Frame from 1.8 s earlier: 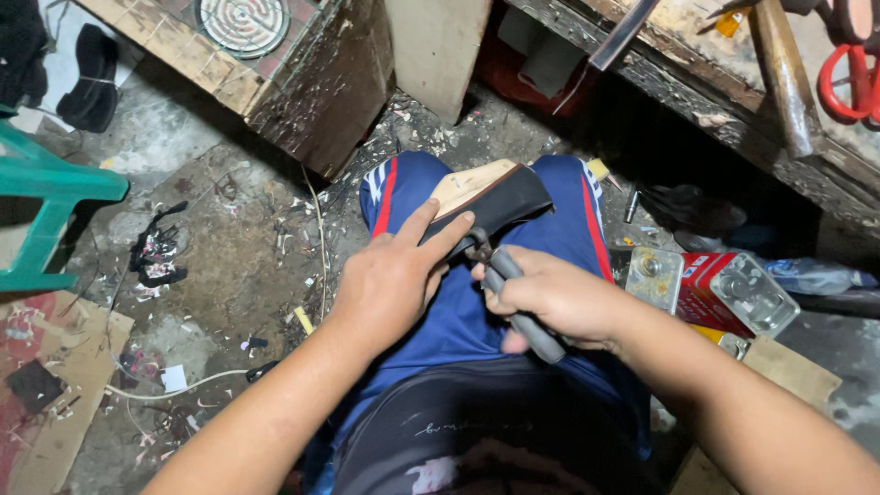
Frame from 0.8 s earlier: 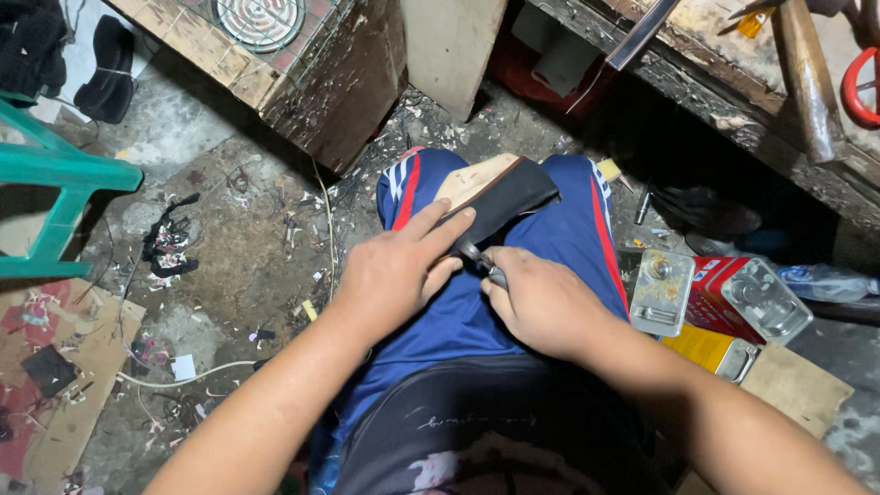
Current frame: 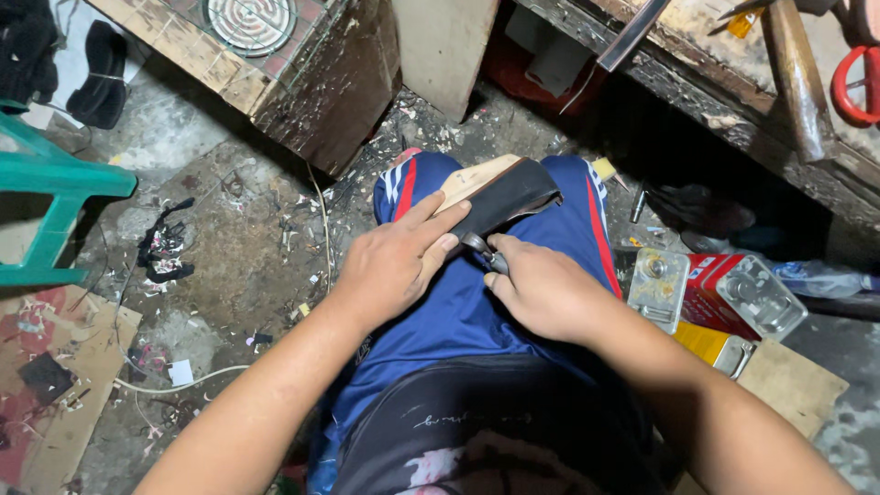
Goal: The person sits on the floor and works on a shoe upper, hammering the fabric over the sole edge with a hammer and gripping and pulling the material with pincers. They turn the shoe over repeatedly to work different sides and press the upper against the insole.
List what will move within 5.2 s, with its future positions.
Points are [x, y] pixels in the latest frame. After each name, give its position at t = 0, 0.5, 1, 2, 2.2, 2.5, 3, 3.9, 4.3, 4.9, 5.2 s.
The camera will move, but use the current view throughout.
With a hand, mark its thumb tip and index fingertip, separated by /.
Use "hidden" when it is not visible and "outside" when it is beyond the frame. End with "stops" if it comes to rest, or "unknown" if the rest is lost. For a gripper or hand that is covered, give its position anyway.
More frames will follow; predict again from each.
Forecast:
black shoe upper on wooden last: [484, 202] [484, 205] [487, 201] [493, 196] [490, 196] [492, 197] [494, 193] [472, 220] stops
gray-handled pincers: [494, 261] [479, 257] [502, 253] [515, 247] [528, 266] [538, 261] [561, 324] [553, 334] stops
wooden-handled hammer: [796, 74] [796, 74] [796, 74] [796, 74] [796, 74] [796, 74] [796, 74] [665, 188] [573, 233] [602, 261] [569, 260]
left hand: [452, 246]/[463, 210] [445, 232]/[458, 204] [456, 244]/[474, 201] [475, 228]/[475, 187] [481, 218]/[481, 178] [483, 224]/[489, 178] [497, 214]/[484, 163] [429, 243]/[433, 233] [440, 251]/[443, 232] stops
right hand: [491, 281]/[495, 250] [480, 293]/[491, 267] [487, 285]/[492, 272] [493, 271]/[487, 256] [494, 276]/[482, 261] [502, 274]/[488, 263] [537, 377]/[527, 317] [638, 249]/[652, 231] [558, 268]/[578, 241] [523, 268]/[521, 205] [505, 291]/[495, 232]

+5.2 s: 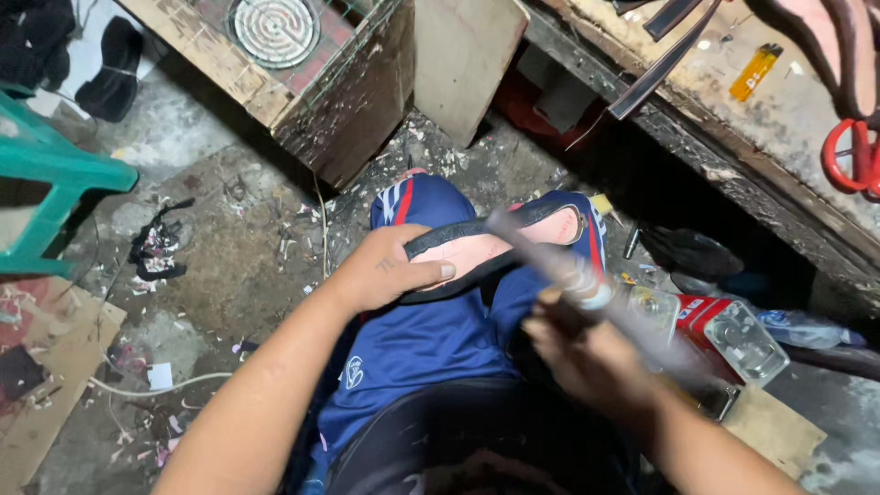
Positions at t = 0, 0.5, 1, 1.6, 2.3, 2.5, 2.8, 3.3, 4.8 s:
black shoe upper on wooden last: [474, 249] [466, 228] [472, 227] [484, 219] [455, 196] [435, 195] [411, 230] [430, 251] [480, 282]
gray-handled pincers: [563, 375] [563, 375] [563, 375] [563, 375] [563, 375] [563, 375] [567, 377] [586, 397] hidden
wooden-handled hammer: [584, 305] [556, 249] [517, 250] [669, 198] [778, 125] [790, 149] stops
left hand: [448, 273]/[452, 255] [441, 263]/[438, 212] [444, 264]/[439, 213] [449, 256]/[464, 196] [444, 250]/[416, 172] [427, 265]/[421, 188] [368, 234]/[450, 229] [391, 264]/[466, 255] [471, 318]/[495, 273]
right hand: [507, 322]/[501, 263] [559, 294]/[577, 238] [517, 295]/[519, 230] [660, 241]/[686, 183] [747, 155]/[799, 110] [668, 240]/[675, 227] [566, 402]/[571, 369] [571, 371]/[577, 337] [481, 352]/[470, 292]

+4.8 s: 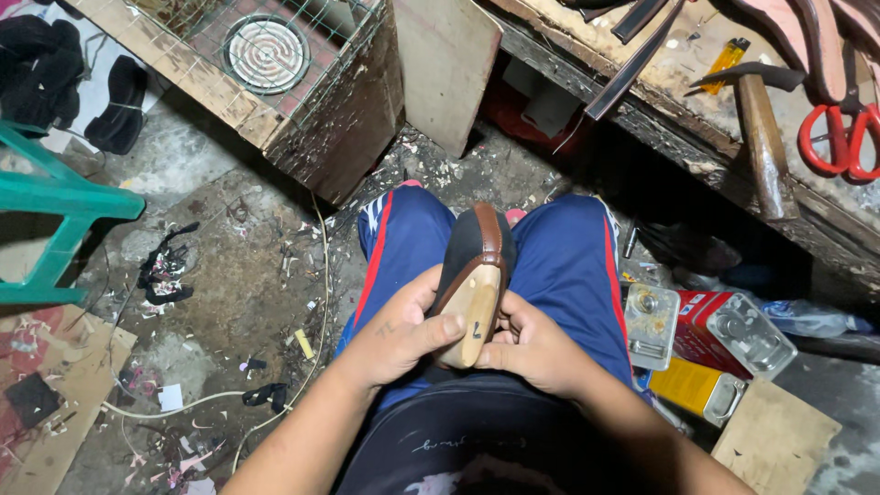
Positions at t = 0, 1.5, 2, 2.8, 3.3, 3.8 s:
black shoe upper on wooden last: [472, 286] [409, 307] [411, 298] [420, 309] [406, 305] [430, 295]
gray-handled pincers: hidden [630, 389] [458, 385] [477, 374] [473, 343] [541, 328]
left hand: [460, 320]/[486, 276] [373, 194]/[401, 227] [399, 206]/[420, 245] [413, 217]/[433, 244] [371, 203]/[398, 234] [372, 194]/[394, 207]
right hand: [478, 356]/[466, 298] [592, 419]/[586, 368] [465, 381]/[401, 379] [470, 354]/[425, 354] [455, 370]/[424, 339] [509, 333]/[505, 305]

